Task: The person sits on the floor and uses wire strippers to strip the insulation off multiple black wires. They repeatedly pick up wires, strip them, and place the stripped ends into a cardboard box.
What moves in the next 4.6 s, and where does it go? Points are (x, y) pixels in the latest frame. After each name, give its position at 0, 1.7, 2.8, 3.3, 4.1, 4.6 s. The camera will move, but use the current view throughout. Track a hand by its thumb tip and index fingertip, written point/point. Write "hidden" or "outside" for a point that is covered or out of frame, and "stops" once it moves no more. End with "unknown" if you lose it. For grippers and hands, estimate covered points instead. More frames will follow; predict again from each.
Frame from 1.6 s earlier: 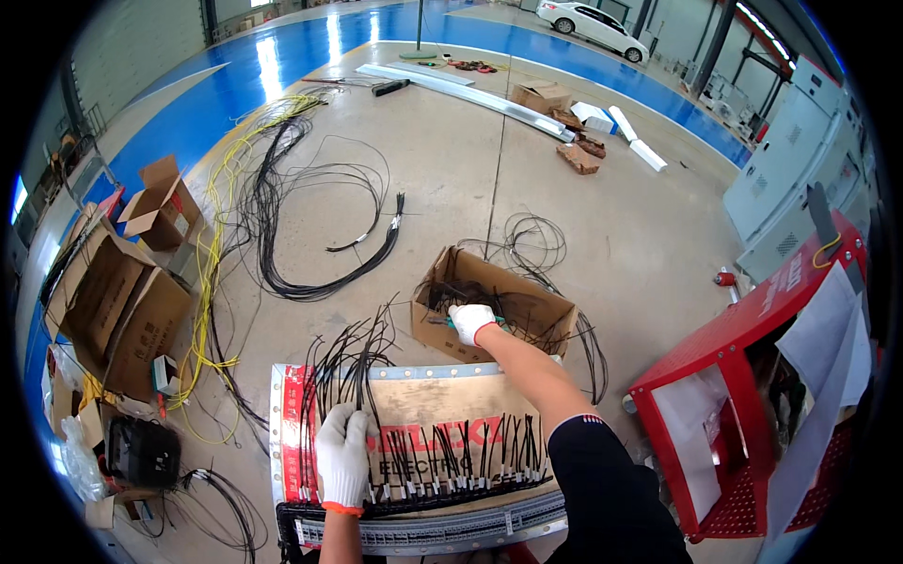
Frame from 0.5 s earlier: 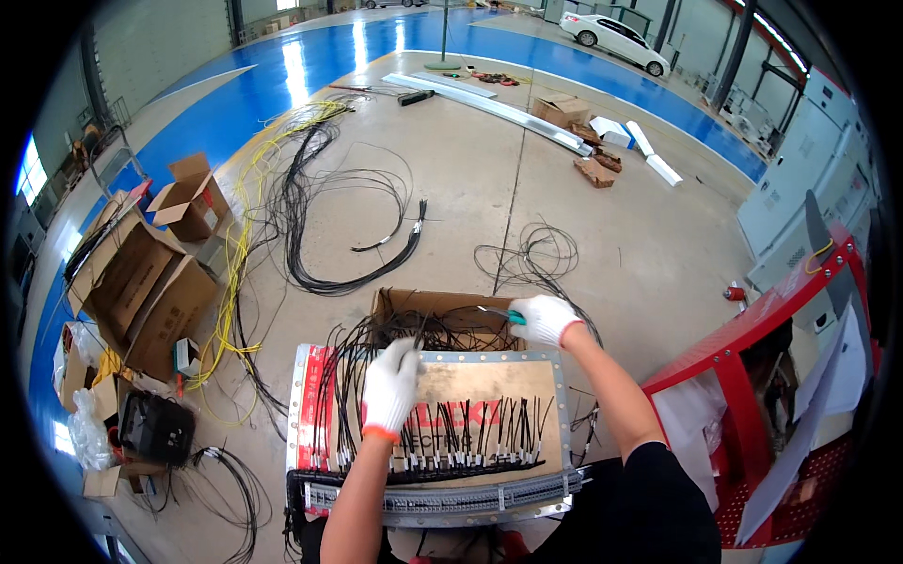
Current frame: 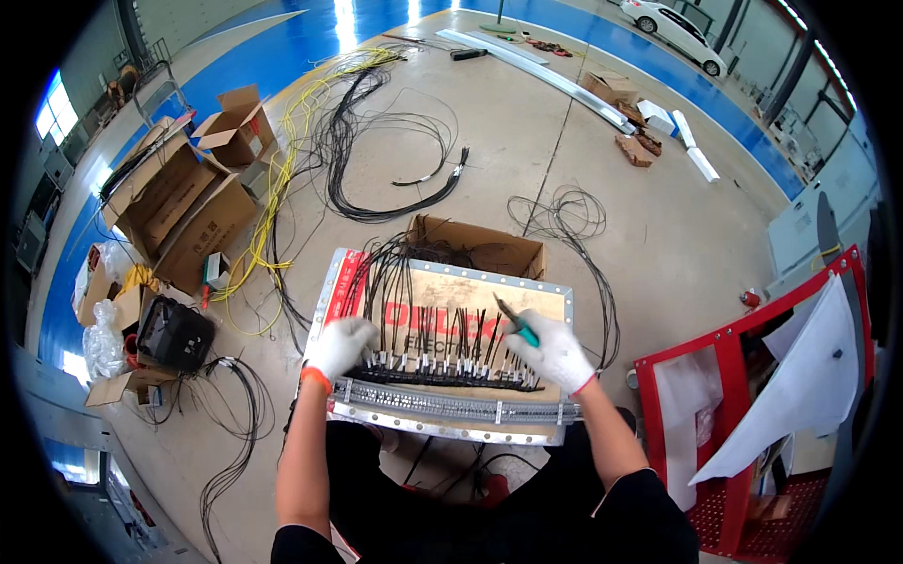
green-handled wire strippers: (516, 323) (451, 391) (439, 298) (432, 301) (449, 278) (443, 357)
left hand: (371, 324)/(376, 327) (414, 319)/(412, 320) (413, 317)/(415, 319) (414, 316)/(415, 318) (429, 322)/(429, 325) (394, 315)/(393, 316)
right hand: (512, 339)/(518, 330) (461, 405)/(463, 387) (450, 308)/(454, 300) (441, 310)/(444, 301) (449, 290)/(456, 280) (445, 370)/(450, 357)

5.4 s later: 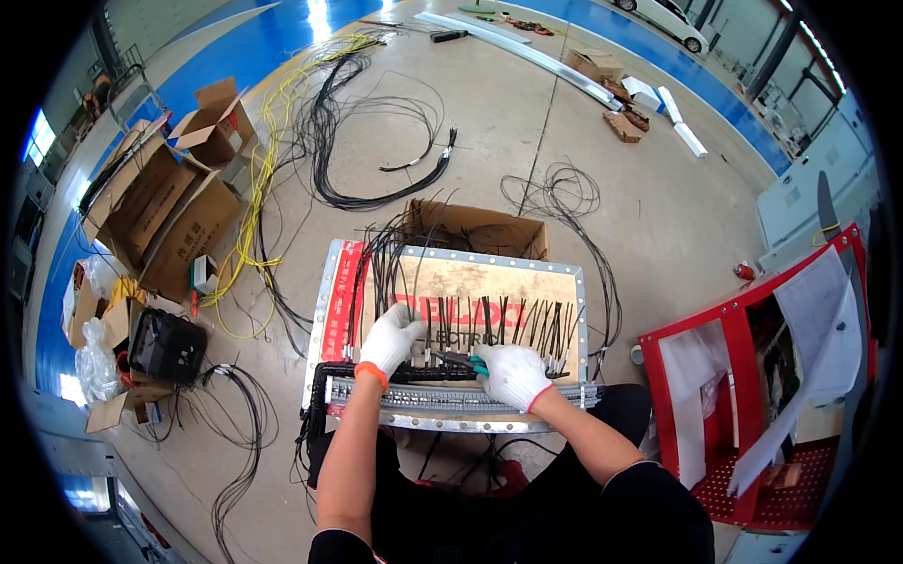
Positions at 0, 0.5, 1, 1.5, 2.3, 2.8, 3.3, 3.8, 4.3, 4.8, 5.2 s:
green-handled wire strippers: (464, 361) (465, 364) (468, 364) (454, 288) (438, 290) (455, 257) (454, 353) (456, 361) (449, 284) (432, 288) (428, 291)
left hand: (426, 324)/(420, 325) (418, 316)/(422, 314) (420, 308)/(425, 307) (424, 307)/(427, 306) (423, 309)/(426, 309) (405, 309)/(403, 305) (388, 326)/(386, 320) (410, 309)/(414, 313) stops
right hand: (485, 375)/(486, 361) (481, 378)/(484, 360) (483, 377)/(487, 362) (471, 295)/(475, 286) (457, 297)/(454, 287) (466, 277)/(465, 266) (451, 364)/(458, 354) (455, 370)/(464, 361) (463, 295)/(469, 284) (452, 299)/(456, 292) (456, 292)/(461, 294)

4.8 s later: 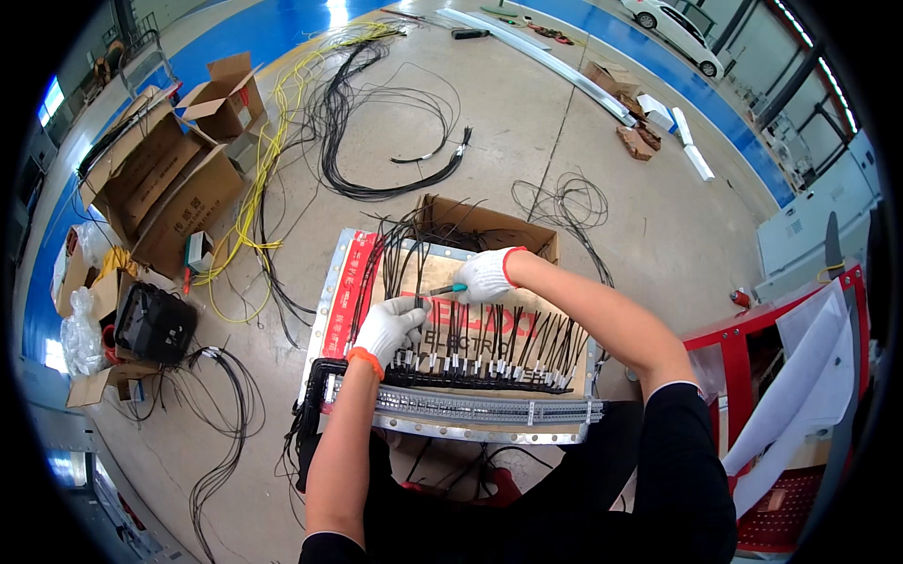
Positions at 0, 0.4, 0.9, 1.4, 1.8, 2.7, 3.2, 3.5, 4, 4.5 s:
green-handled wire strippers: (446, 289) (441, 292) (442, 291) (446, 291) (443, 292) (467, 356) (462, 361) (465, 358) (463, 362) (483, 318)
left hand: (423, 312)/(429, 308) (423, 311)/(429, 308) (424, 312)/(429, 309) (425, 310)/(431, 313) (425, 310)/(428, 313) (392, 330)/(391, 320) (398, 334)/(389, 319) (395, 335)/(383, 330) (407, 319)/(409, 312) (412, 311)/(415, 308)
right hand: (467, 302)/(470, 295) (472, 295)/(475, 297) (466, 297)/(466, 296) (458, 307)/(459, 297) (454, 303)/(472, 295) (465, 375)/(472, 372) (460, 381)/(473, 362) (463, 379)/(477, 360) (463, 383)/(476, 362) (473, 340)/(490, 335)

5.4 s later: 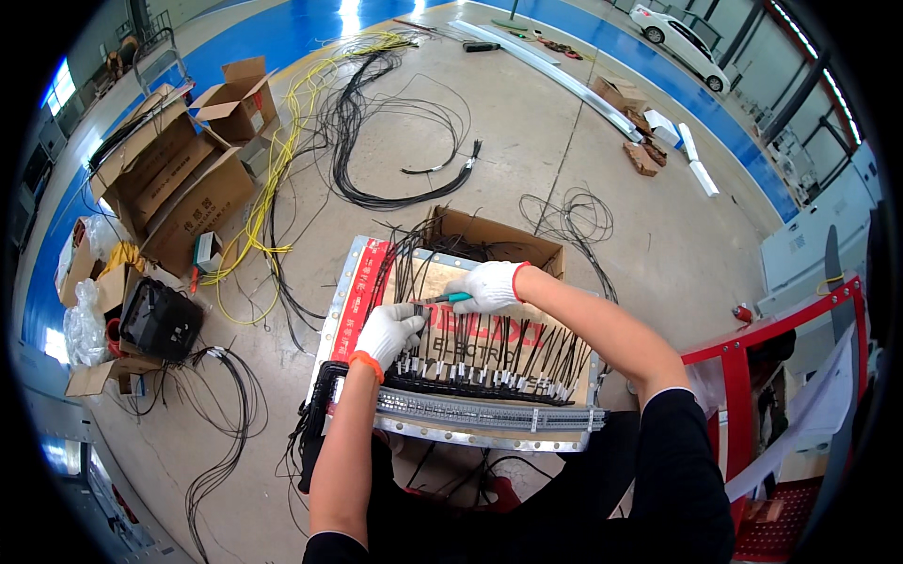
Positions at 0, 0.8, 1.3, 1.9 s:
green-handled wire strippers: (449, 298) (469, 274) (471, 380) (465, 384)
left hand: (422, 319)/(427, 315) (395, 314)/(395, 315) (389, 335)/(392, 331) (405, 327)/(403, 329)
right hand: (456, 312)/(455, 300) (478, 290)/(483, 277) (474, 396)/(484, 382) (478, 394)/(485, 379)

